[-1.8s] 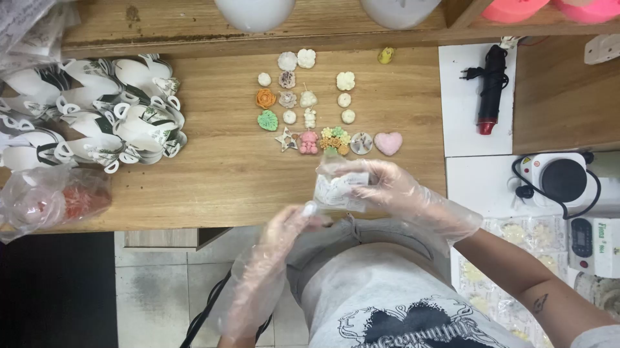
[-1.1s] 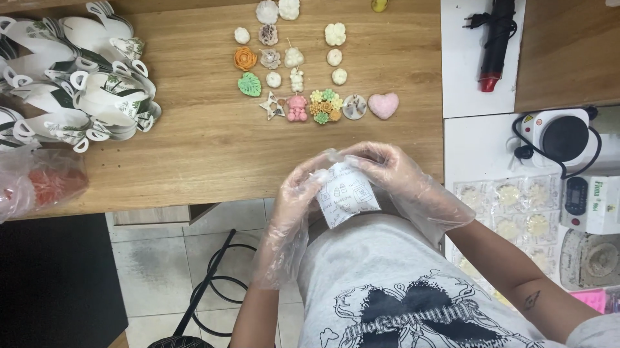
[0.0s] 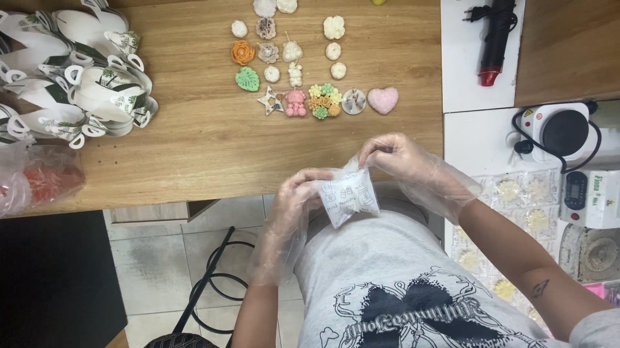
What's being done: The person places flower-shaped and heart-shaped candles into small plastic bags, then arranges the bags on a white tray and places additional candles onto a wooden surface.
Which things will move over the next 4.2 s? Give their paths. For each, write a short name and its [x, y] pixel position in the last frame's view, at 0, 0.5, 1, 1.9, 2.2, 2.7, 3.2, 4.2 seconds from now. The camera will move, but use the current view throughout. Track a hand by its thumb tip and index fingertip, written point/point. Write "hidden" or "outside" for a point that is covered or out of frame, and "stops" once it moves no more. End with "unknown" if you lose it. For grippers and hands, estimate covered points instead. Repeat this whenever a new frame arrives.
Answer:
printed plastic bag with white flower candle: [348, 195] [346, 195] [367, 173] [526, 247] [541, 322] outside outside outside
left hand: [318, 182]/[329, 178] [326, 181]/[324, 166] [357, 196]/[340, 154] [503, 273]/[509, 257] [512, 343]/[515, 327] outside outside [521, 314]/[502, 298]
right hand: [366, 162]/[361, 166] [357, 175]/[356, 161] [374, 163]/[374, 154] [571, 270]/[534, 257] outside/[549, 331] outside outside outside

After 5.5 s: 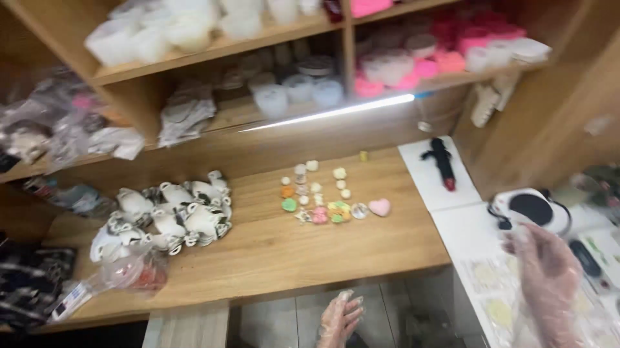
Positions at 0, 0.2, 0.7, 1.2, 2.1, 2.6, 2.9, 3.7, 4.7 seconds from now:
small printed plastic bag: hidden hidden hidden [170, 121] [271, 168] [327, 209] [320, 196] [319, 194] [320, 190]
left hand: [343, 295]/[350, 293] [294, 293]/[301, 287] [170, 149]/[140, 129] [132, 142]/[132, 134] [245, 197]/[245, 177] [302, 210]/[302, 205] [305, 195]/[306, 196] [314, 194]/[313, 188] [313, 190]/[311, 182]
right hand: [523, 235]/[520, 230] [361, 198]/[358, 186] [168, 111]/[155, 100] [197, 86]/[161, 87] [279, 160]/[283, 146] [344, 216]/[339, 224] [336, 177]/[339, 169] [323, 190]/[314, 174] [324, 185]/[313, 170]

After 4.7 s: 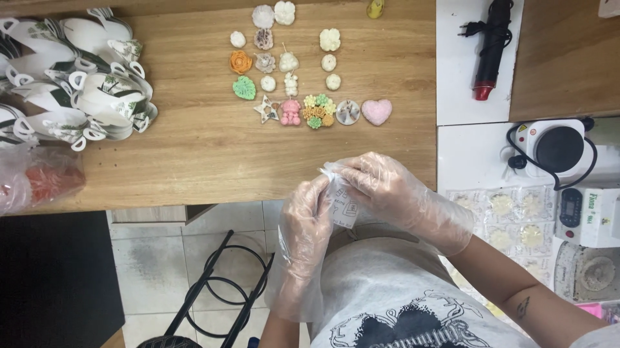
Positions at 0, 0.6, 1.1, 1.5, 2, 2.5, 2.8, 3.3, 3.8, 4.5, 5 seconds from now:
small printed plastic bag: [341, 199] [343, 215] [353, 218] [342, 226] [332, 220] [337, 219] [346, 213] [338, 197] [327, 175] [302, 174] [289, 177]
left hand: [328, 193]/[326, 178] [328, 207]/[328, 190] [341, 191]/[336, 183] [341, 185]/[334, 196] [334, 171]/[338, 191] [341, 172]/[339, 182] [348, 170]/[332, 178] [338, 150]/[324, 131] [312, 168]/[312, 138] [285, 169]/[279, 129] [283, 172]/[277, 148]
right hand: [347, 188]/[333, 169] [356, 188]/[354, 173] [346, 188]/[340, 169] [357, 192]/[355, 185] [358, 191]/[345, 183] [353, 190]/[350, 178] [353, 188]/[344, 186] [339, 192]/[335, 178] [349, 182]/[346, 175] [330, 173]/[326, 165] [303, 180]/[305, 164]

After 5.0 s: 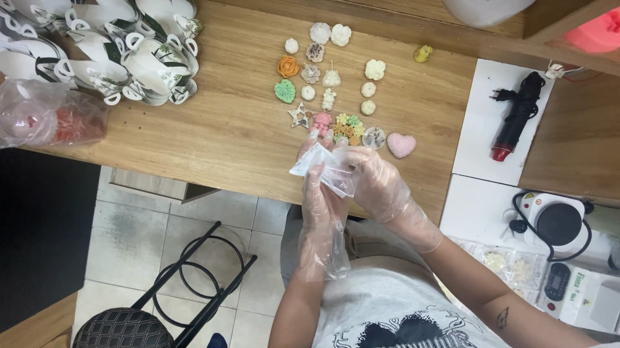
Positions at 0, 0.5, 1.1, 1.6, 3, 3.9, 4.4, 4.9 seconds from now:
small printed plastic bag: [325, 168] [321, 173] [312, 171] [271, 211] [315, 163] [287, 178] [291, 176] [299, 178]
white flower candle: [340, 35] [340, 35] [340, 35] [336, 61] [360, 217] [305, 220] [297, 203] [307, 195]
left hand: [318, 162]/[312, 138] [295, 154]/[309, 148] [284, 157]/[311, 151] [242, 205]/[266, 192] [271, 144]/[295, 128] [234, 169]/[255, 124] [243, 180]/[263, 124] [252, 178]/[272, 121]
right hand: [338, 173]/[348, 157] [344, 172]/[341, 157] [344, 145]/[342, 136] [337, 79]/[341, 52] [352, 234]/[365, 185] [326, 225]/[332, 193] [331, 192]/[368, 169] [320, 197]/[352, 155]

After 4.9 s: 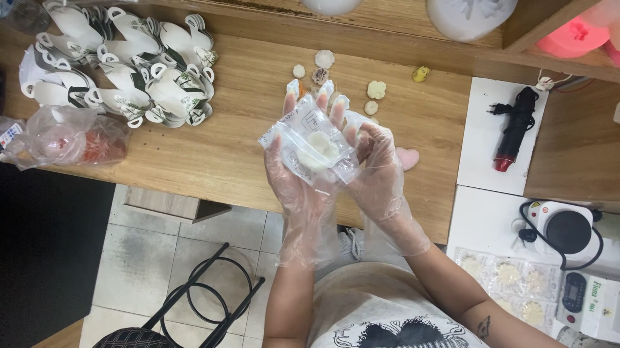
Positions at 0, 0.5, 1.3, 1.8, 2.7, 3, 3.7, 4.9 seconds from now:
small printed plastic bag: [310, 143] [316, 136] [346, 158] [358, 167] [352, 183] [358, 188] [359, 193] [367, 188]
white flower candle: [318, 151] [328, 141] [352, 137] [367, 156] hidden hidden hidden hidden
left hand: [272, 134]/[289, 92] [295, 132]/[327, 107] [328, 154]/[357, 148] [323, 169]/[376, 200] [335, 175]/[344, 165] [346, 169]/[350, 140] [354, 180]/[353, 155] [340, 168]/[347, 171]
right hand: [328, 166]/[357, 126] [342, 159]/[367, 130] [378, 192]/[389, 142] [373, 172]/[358, 155] [375, 155]/[368, 148] [380, 164]/[371, 158] [388, 178]/[374, 174] [396, 173]/[390, 175]

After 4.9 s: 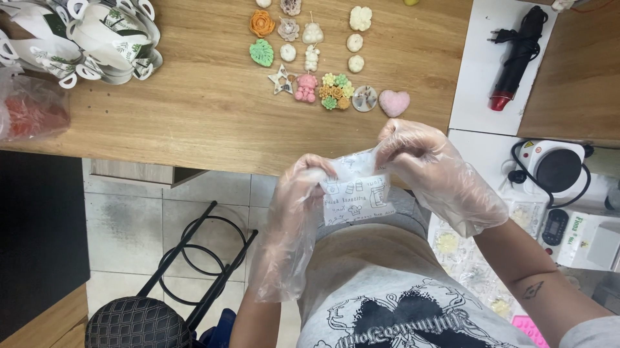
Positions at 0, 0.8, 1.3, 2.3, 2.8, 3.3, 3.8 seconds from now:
small printed plastic bag: [355, 189] [340, 194] [329, 159] [496, 183] [562, 334] outside outside
white flower candle: hidden hidden [342, 155] [487, 193] [561, 334] outside outside
left hand: [320, 171]/[329, 173] [323, 183]/[322, 149] [295, 174]/[321, 145] [496, 227]/[490, 197] [533, 341]/[531, 342] outside outside
right hand: [385, 166]/[378, 171] [367, 175]/[360, 173] [349, 197]/[342, 184] [517, 210]/[521, 211] outside outside outside

